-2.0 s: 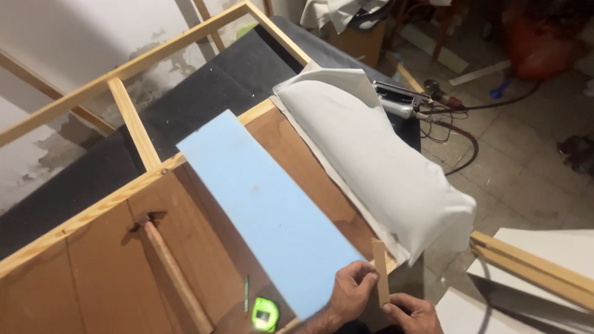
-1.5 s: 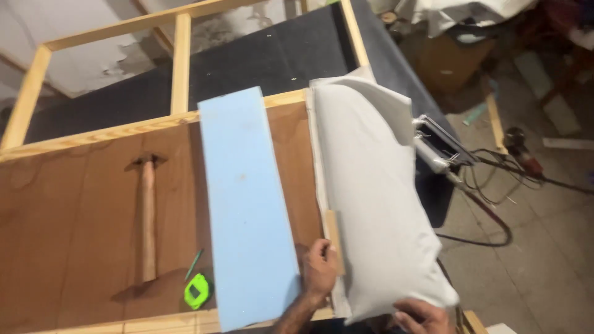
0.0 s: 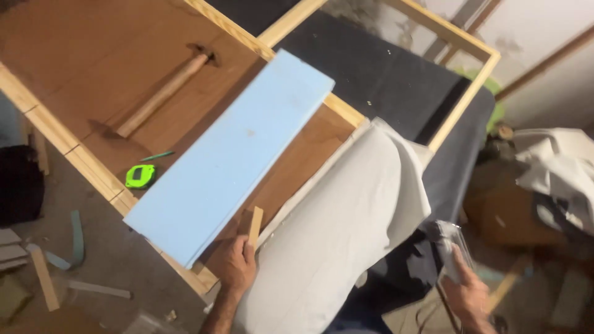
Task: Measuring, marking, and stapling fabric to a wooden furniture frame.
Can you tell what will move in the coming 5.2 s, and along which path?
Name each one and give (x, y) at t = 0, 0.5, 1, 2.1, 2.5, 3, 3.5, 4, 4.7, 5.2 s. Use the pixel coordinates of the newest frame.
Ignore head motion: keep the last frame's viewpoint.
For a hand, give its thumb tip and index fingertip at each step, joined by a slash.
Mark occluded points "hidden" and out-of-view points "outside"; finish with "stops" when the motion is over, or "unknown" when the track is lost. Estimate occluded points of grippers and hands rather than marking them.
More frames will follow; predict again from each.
short tan cardboard strip: (252, 236) (251, 236) (261, 224) (291, 178) stops
silver pneumatic staple gun: (453, 252) (459, 124) (422, 116) stops
neon green tape measure: (140, 176) (140, 176) (140, 176) (154, 161) (163, 160) (176, 157) (368, 157) (372, 138) (360, 114) (363, 115)
green pencil: (157, 156) (157, 156) (157, 156) (157, 156) (169, 155) (148, 118) (295, 138) (428, 155) (438, 163) (400, 112)
light grey upholstery fabric: (334, 232) (334, 232) (334, 232) (363, 206) (359, 207) (373, 181) stops
left hand: (248, 243)/(249, 241) (248, 244)/(247, 243) (256, 234)/(256, 231) (166, 162)/(155, 148) (163, 160)/(162, 161) (153, 130)/(151, 133) (398, 163)/(373, 151) (389, 140)/(391, 134) (367, 114)/(370, 119) (371, 116)/(372, 119)
right hand: (448, 278)/(458, 248) (467, 137)/(442, 117) (398, 136)/(400, 130) (433, 163)/(442, 176) (417, 174)/(416, 168) (377, 168)/(375, 165) (406, 147)/(392, 147) (411, 160)/(412, 159) (435, 175)/(432, 180) (389, 112)/(385, 115)

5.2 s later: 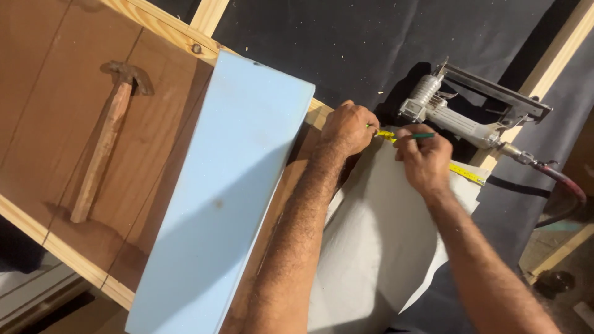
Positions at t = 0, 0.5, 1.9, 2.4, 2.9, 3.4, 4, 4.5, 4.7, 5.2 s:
neon green tape measure: (362, 128) (362, 126) (364, 117) (362, 115) outside outside outside outside outside outside
green pencil: (419, 135) (409, 134) (406, 139) (410, 137) hidden hidden outside outside outside outside
left hand: (374, 127)/(377, 131) (372, 125)/(373, 132) (376, 110)/(375, 116) (377, 107)/(378, 110) outside outside outside outside outside outside
right hand: (401, 132)/(394, 136) (397, 139)/(391, 136) (393, 143)/(385, 141) (397, 143)/(390, 142) (407, 142)/(402, 133) (364, 282)/(369, 290) outside outside outside outside

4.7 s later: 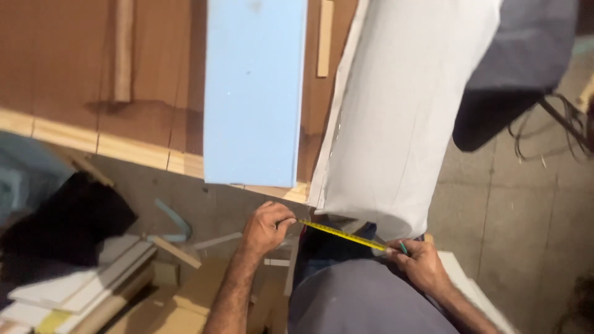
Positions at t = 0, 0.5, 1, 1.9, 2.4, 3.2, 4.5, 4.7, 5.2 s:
neon green tape measure: (278, 223) (300, 221) (296, 215) (298, 212) (300, 210) (303, 212) (241, 130) (230, 116) (230, 116)
green pencil: (403, 248) (425, 247) (427, 242) (339, 207) (336, 205) (341, 205) (463, 248) (483, 232) (531, 85)
light grey upholstery fabric: (404, 102) (404, 102) (404, 102) (404, 102) (404, 102) (404, 102) (404, 102) (404, 102) (411, 50)
left hand: (292, 217)/(293, 219) (318, 221)/(315, 220) (313, 213)/(314, 215) (307, 217)/(311, 216) (309, 218)/(312, 216) (310, 217)/(315, 216) (252, 100)/(240, 83) (324, 130)/(322, 106) (427, 95)/(384, 44)
right hand: (389, 252)/(384, 250) (417, 236)/(415, 233) (411, 230)/(412, 230) (328, 207)/(325, 201) (327, 205)/(326, 202) (328, 202)/(329, 203) (446, 248)/(448, 233) (469, 239)/(465, 222) (525, 92)/(527, 72)

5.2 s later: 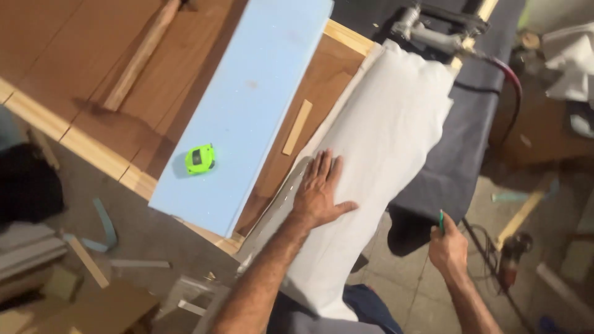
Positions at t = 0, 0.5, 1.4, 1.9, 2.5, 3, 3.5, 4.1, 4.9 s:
silver pneumatic staple gun: (436, 31) (436, 31) (429, 24) (380, 65) (371, 81) (361, 95) (347, 114) (327, 142) (325, 164)
light grey upholstery fabric: (357, 167) (335, 145) (333, 107) (320, 170) (320, 180) (320, 189) (312, 198) (301, 209) (290, 234)
left hand: (359, 205)/(340, 155) (360, 193)/(338, 150) (393, 105)/(360, 89) (400, 126)/(361, 98) (398, 129)/(358, 101) (387, 143)/(347, 120) (373, 162)/(334, 140) (360, 185)/(321, 161) (346, 218)/(303, 192)
right hand: (436, 228)/(442, 212) (435, 165)/(434, 151) (429, 40)/(440, 25) (372, 49)/(395, 77) (362, 75)/(379, 89) (351, 87)/(368, 103) (338, 105)/(361, 115) (318, 133)/(344, 146) (337, 168)/(337, 164)

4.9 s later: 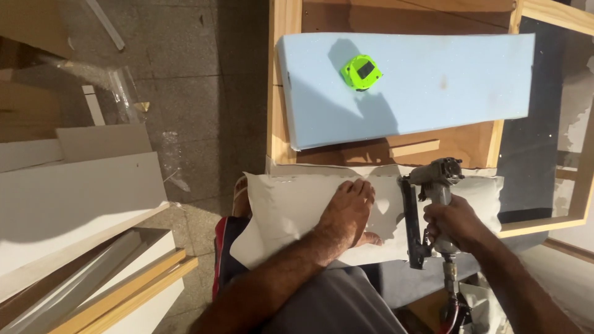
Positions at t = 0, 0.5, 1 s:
silver pneumatic staple gun: (433, 207) (419, 207) (402, 211)
left hand: (384, 245)/(372, 188) (375, 243)/(367, 194) (360, 230)/(358, 197)
right hand: (426, 215)/(431, 213) (412, 217)/(413, 219) (394, 219)/(394, 221)

